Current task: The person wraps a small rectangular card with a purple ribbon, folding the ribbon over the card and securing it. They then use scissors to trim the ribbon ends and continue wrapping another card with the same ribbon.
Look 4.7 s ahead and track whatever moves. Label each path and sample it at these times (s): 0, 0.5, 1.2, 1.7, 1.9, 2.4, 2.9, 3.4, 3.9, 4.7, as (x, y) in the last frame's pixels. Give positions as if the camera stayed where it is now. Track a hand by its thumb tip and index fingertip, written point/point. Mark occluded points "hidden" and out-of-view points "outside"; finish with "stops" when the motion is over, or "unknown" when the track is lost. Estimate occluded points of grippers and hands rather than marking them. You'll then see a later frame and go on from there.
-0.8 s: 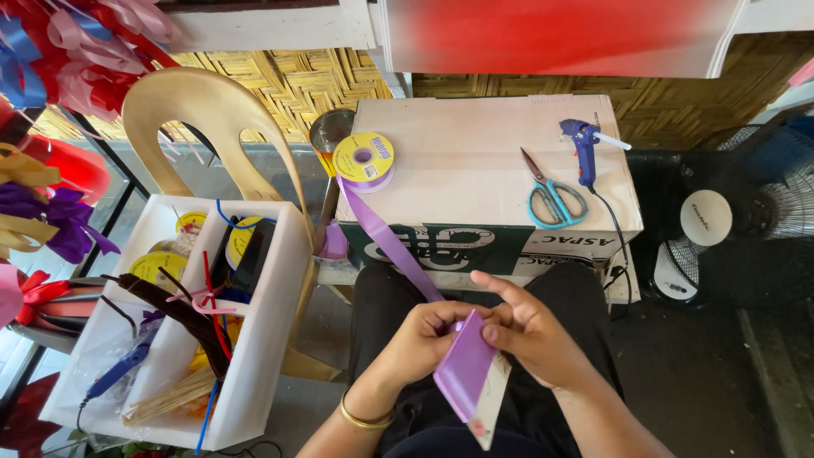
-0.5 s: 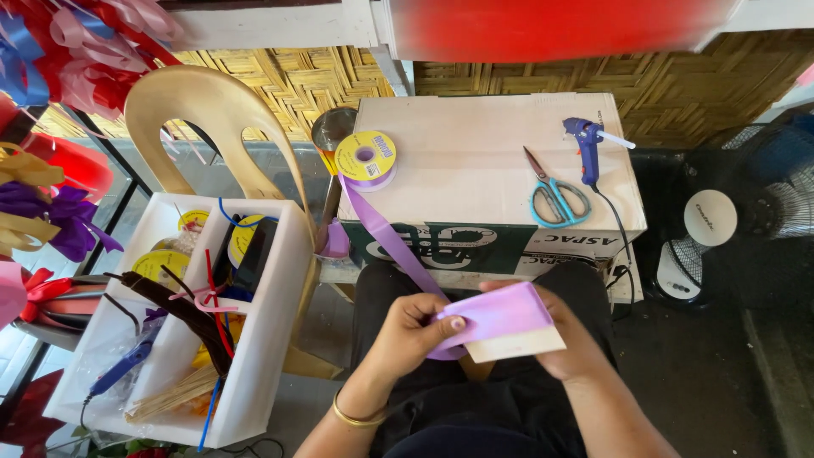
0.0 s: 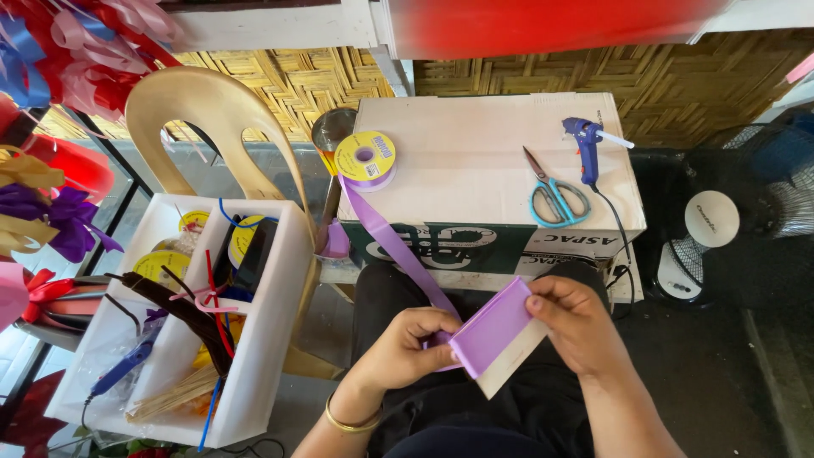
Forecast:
small card wrapped in purple ribbon: (499, 336) (513, 335) (478, 357) (497, 321) (500, 324) (479, 377) (498, 316) (495, 348) (514, 336) (482, 378)
left hand: (465, 349)/(472, 342) (470, 334)/(453, 344) (472, 334)/(483, 319) (466, 322)/(448, 332) (468, 332)/(455, 338) (484, 335)/(493, 318) (465, 322)/(446, 338) (472, 345)/(484, 341) (469, 331)/(459, 334) (481, 334)/(493, 312)
right hand: (528, 304)/(519, 299) (505, 337)/(469, 303) (498, 319)/(487, 302) (532, 306)/(501, 290) (532, 299)/(524, 290) (492, 327)/(481, 283) (546, 297)/(504, 293) (518, 311)/(510, 309) (486, 326)/(467, 298) (487, 333)/(465, 292)

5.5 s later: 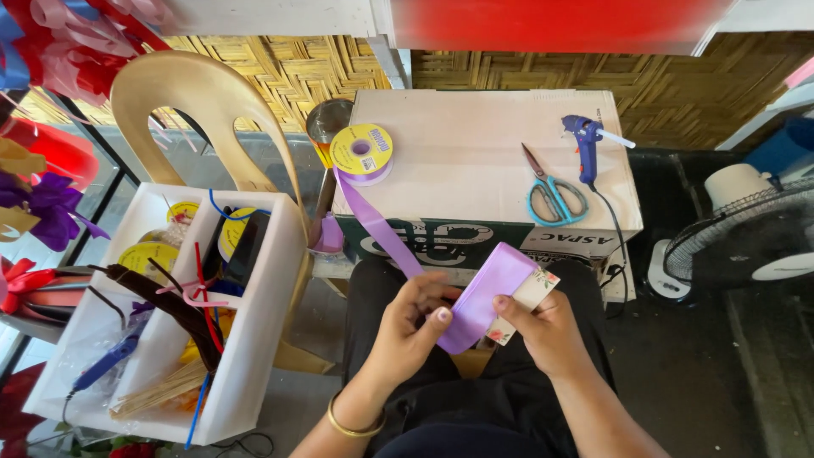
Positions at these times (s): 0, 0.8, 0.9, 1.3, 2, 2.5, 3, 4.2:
small card wrapped in purple ribbon: (497, 298) (466, 277) (458, 270) (444, 257) (474, 276) (462, 273) (305, 320) (484, 386)
purple satin ribbon strand: (387, 237) (360, 235) (353, 234) (348, 243) (355, 264) (357, 264) (389, 275) (392, 256)
blue-handled scissors: (547, 187) (536, 183) (534, 188) (533, 331) (514, 339) (521, 329) (553, 187) (548, 189)
left hand: (450, 312)/(447, 280) (440, 310)/(449, 298) (438, 306)/(446, 290) (425, 300)/(433, 278) (443, 327)/(458, 302) (433, 323)/(444, 293) (300, 348)/(304, 336) (471, 345)/(468, 332)
right hand: (496, 301)/(490, 300) (532, 192)/(552, 201) (534, 197)/(550, 207) (546, 356)/(525, 333) (527, 373)/(533, 347) (539, 370)/(551, 339) (546, 200)/(567, 203) (499, 344)/(487, 339)

